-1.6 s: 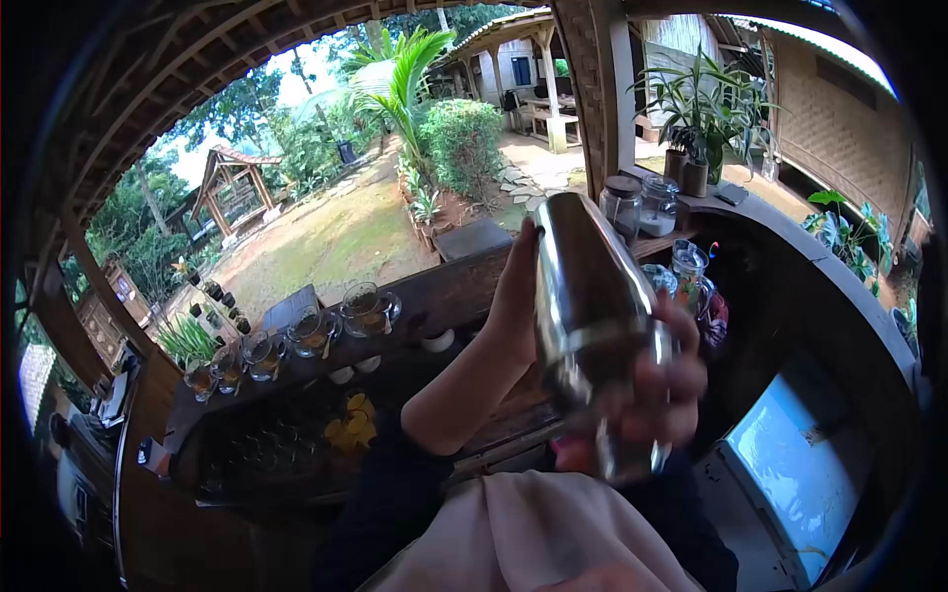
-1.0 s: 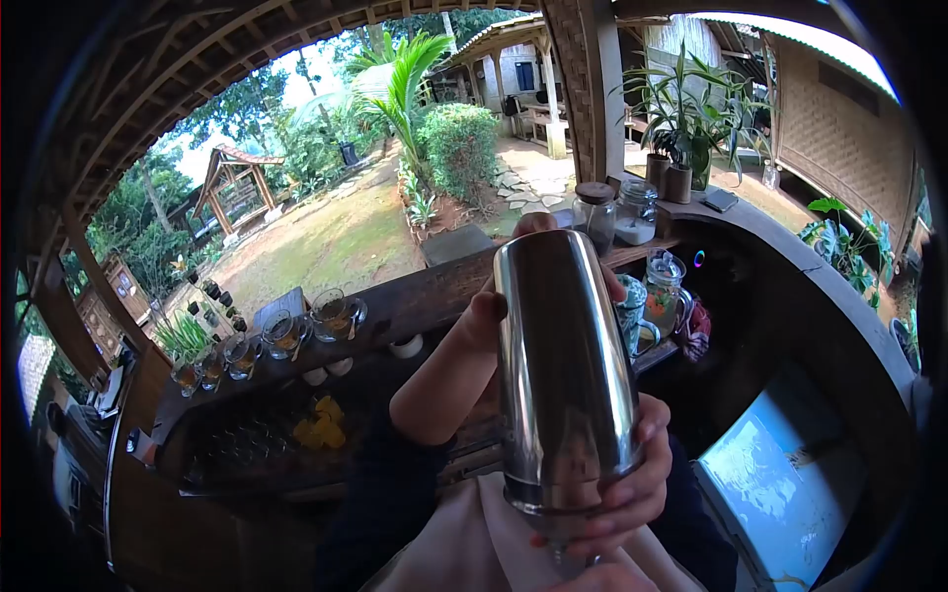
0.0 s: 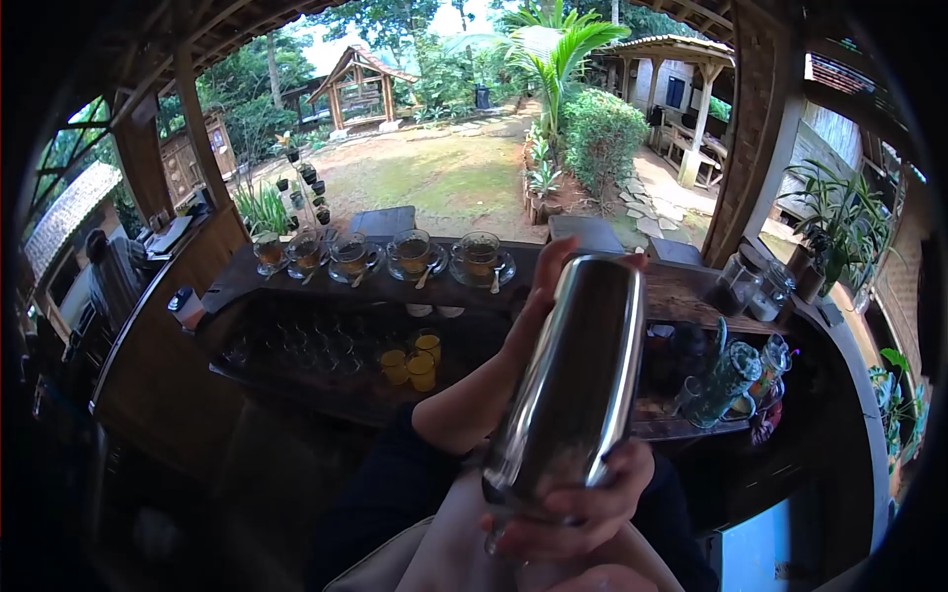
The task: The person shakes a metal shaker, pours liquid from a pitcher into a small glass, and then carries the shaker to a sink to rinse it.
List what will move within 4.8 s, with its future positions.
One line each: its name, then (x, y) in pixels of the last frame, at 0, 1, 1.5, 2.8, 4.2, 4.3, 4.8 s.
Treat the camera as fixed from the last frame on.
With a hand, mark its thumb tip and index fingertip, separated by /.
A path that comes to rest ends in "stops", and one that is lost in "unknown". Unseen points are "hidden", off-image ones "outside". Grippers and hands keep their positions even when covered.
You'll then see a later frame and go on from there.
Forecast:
stainless steel cocktail shaker: (567, 397) (271, 348) (237, 355) (287, 305) (284, 304) (311, 283) (493, 248)
left hand: (519, 285)/(575, 236) (274, 295)/(291, 286) (233, 314)/(259, 300) (285, 300)/(304, 292) (291, 276)/(315, 268) (314, 267)/(337, 259) (476, 200)/(522, 206)
right hand: (515, 467)/(517, 499) (257, 407)/(237, 394) (224, 394)/(207, 390) (252, 329)/(259, 292) (269, 337)/(258, 314) (282, 315)/(278, 284) (476, 308)/(463, 259)

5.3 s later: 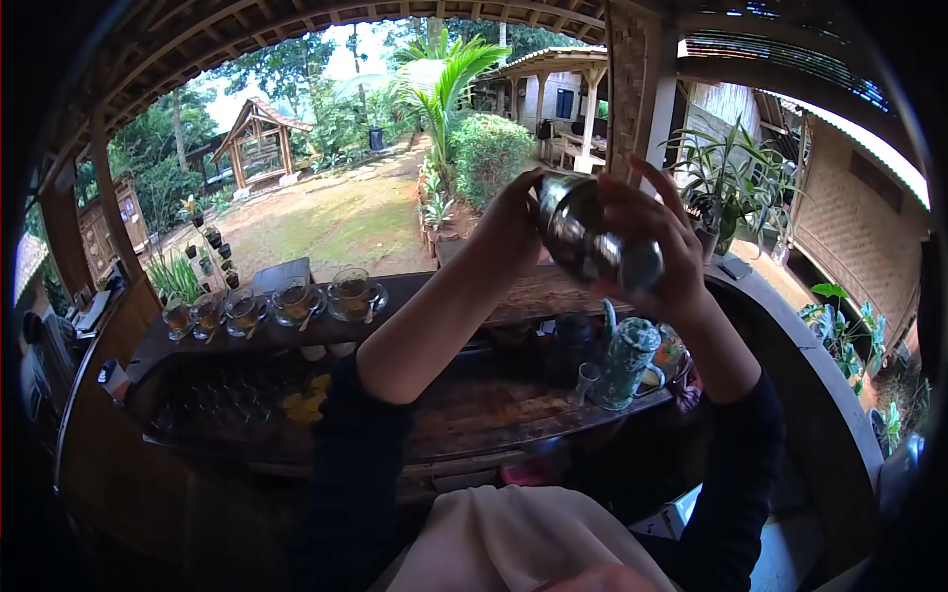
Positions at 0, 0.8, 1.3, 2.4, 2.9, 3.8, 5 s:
stainless steel cocktail shaker: (590, 231) (707, 229) (726, 255) (423, 236) (212, 334) (145, 421) (177, 369)
left hand: (555, 182)/(581, 183) (664, 158)/(684, 161) (691, 171)/(699, 163) (411, 221)/(426, 214) (215, 301)/(237, 293) (130, 371)/(149, 326) (181, 364)/(193, 351)
right hand: (588, 296)/(605, 227) (707, 277)/(732, 247) (721, 287)/(747, 259) (408, 278)/(411, 224) (197, 369)/(191, 334) (151, 476)/(137, 479) (159, 393)/(158, 363)

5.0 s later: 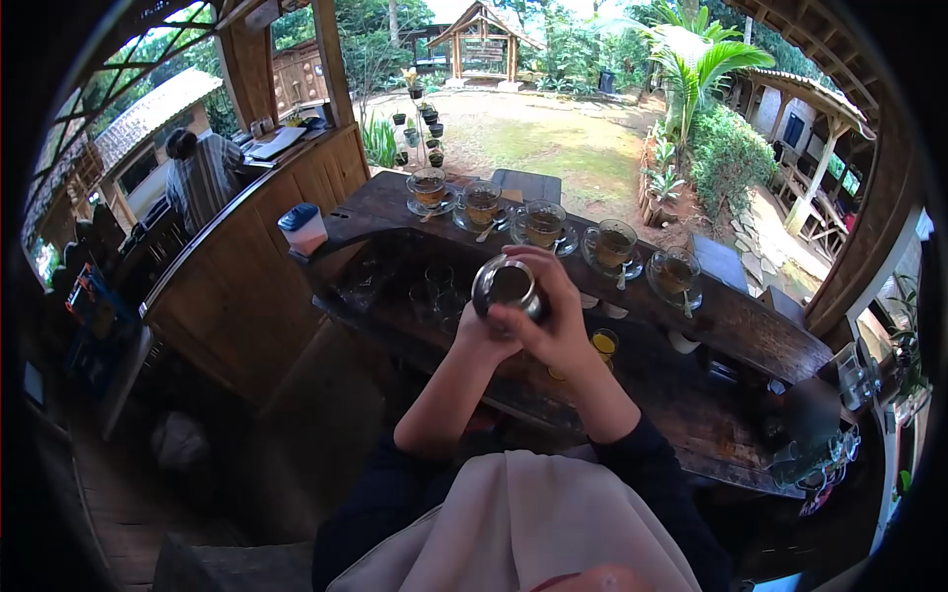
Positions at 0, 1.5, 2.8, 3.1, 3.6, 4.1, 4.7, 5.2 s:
stainless steel cocktail shaker: (508, 293) (523, 315) (492, 406) (523, 386) (515, 388) (542, 390) (528, 421) (537, 420)
left hand: (489, 276)/(518, 269) (496, 293)/(525, 288) (460, 311)/(503, 306) (476, 300)/(522, 295) (454, 290)/(510, 288) (487, 289)/(547, 283) (452, 310)/(522, 305) (473, 318)/(537, 308)
right hand: (497, 333)/(508, 287) (501, 372)/(519, 319) (482, 472)/(469, 485) (497, 483)/(510, 470) (503, 460)/(511, 454) (521, 473)/(535, 490) (526, 483)/(533, 515) (531, 491)/(546, 532)

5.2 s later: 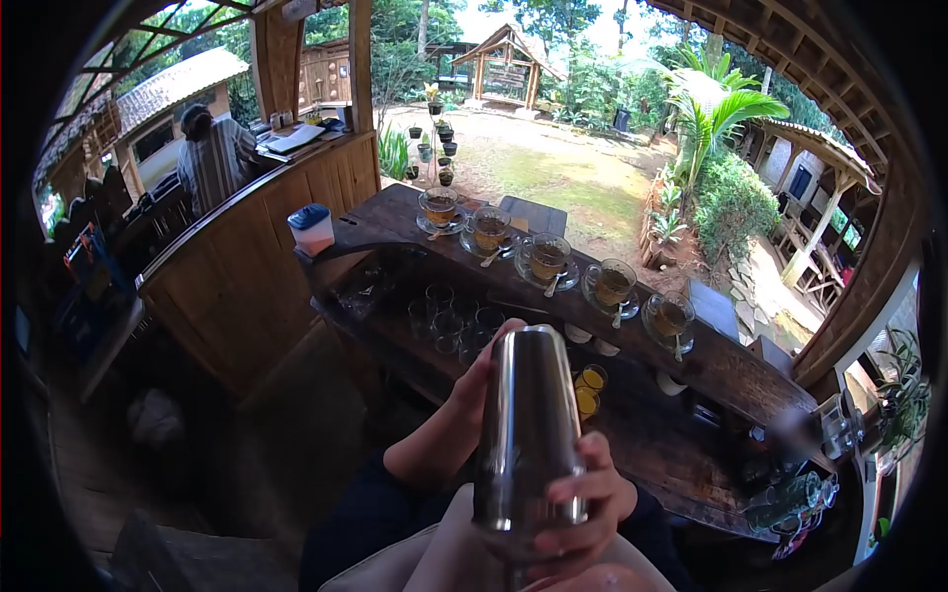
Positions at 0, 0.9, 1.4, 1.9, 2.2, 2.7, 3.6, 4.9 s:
stainless steel cocktail shaker: (530, 444) (536, 419) (517, 402) (558, 378) (519, 362) (512, 368) (518, 454) (511, 372)
left hand: (477, 342)/(539, 338) (503, 314)/(558, 332) (483, 307)/(535, 323) (517, 301)/(559, 308) (506, 314)/(544, 319) (500, 318)/(544, 321) (445, 378)/(509, 309) (487, 311)/(521, 322)
right hand: (517, 512)/(530, 550) (514, 512)/(530, 525) (508, 485)/(501, 495) (534, 435)/(569, 407) (514, 411)/(530, 369) (504, 415)/(517, 367) (494, 534)/(523, 563) (510, 441)/(513, 408)

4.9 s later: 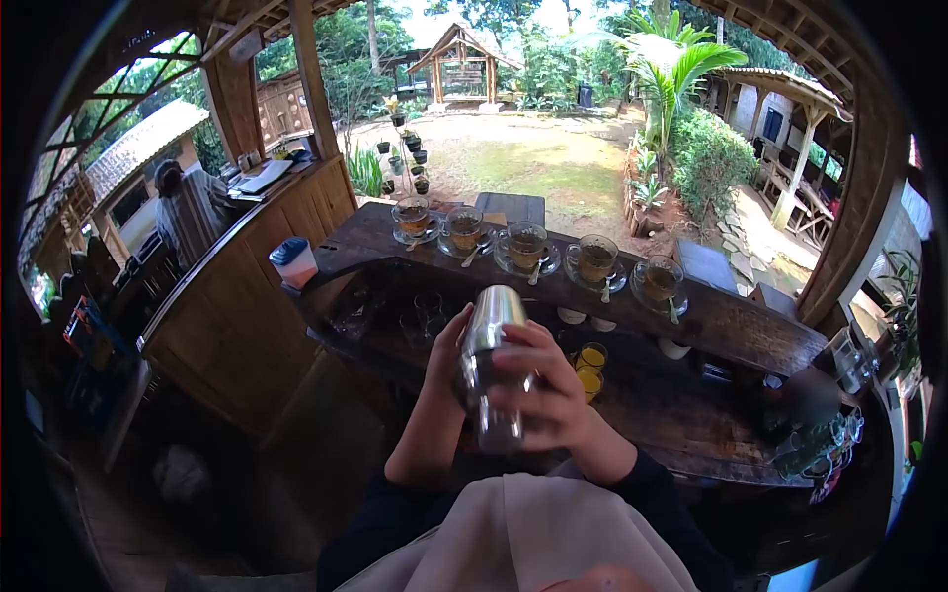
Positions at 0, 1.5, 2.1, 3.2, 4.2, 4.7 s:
stainless steel cocktail shaker: (496, 366) (518, 382) (531, 398) (514, 405) (497, 381) (560, 364)
left hand: (467, 310)/(502, 314) (449, 326)/(504, 318) (400, 327)/(485, 286) (449, 347)/(527, 342) (464, 353)/(510, 342) (523, 340)/(568, 333)
right hand: (503, 433)/(496, 400) (512, 440)/(536, 405) (523, 462)/(559, 467) (520, 484)/(505, 448) (493, 439)/(499, 389) (550, 412)/(563, 363)

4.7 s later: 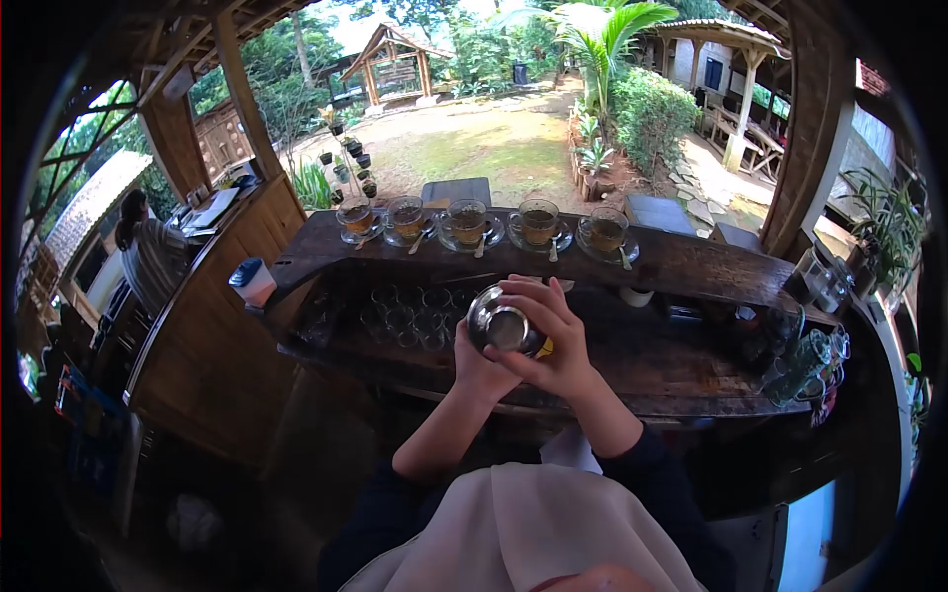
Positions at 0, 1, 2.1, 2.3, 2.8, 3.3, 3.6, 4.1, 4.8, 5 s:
stainless steel cocktail shaker: (505, 321) (532, 301) (471, 314) (476, 389) (453, 378) (449, 377) (441, 334) (469, 328) (481, 363) (472, 353)
left hand: (470, 307)/(512, 292) (496, 297)/(533, 290) (440, 300)/(469, 282) (409, 324)/(476, 284) (391, 304)/(462, 282) (374, 320)/(430, 298) (419, 311)/(449, 295) (422, 314)/(454, 301) (420, 316)/(474, 308) (438, 329)/(468, 319)
right hand: (499, 365)/(501, 316) (522, 341)/(540, 291) (462, 347)/(475, 294) (476, 435)/(461, 423) (461, 422)/(445, 404) (440, 428)/(426, 411) (450, 399)/(429, 359) (473, 371)/(472, 318) (497, 423)/(493, 412) (480, 387)/(481, 358)

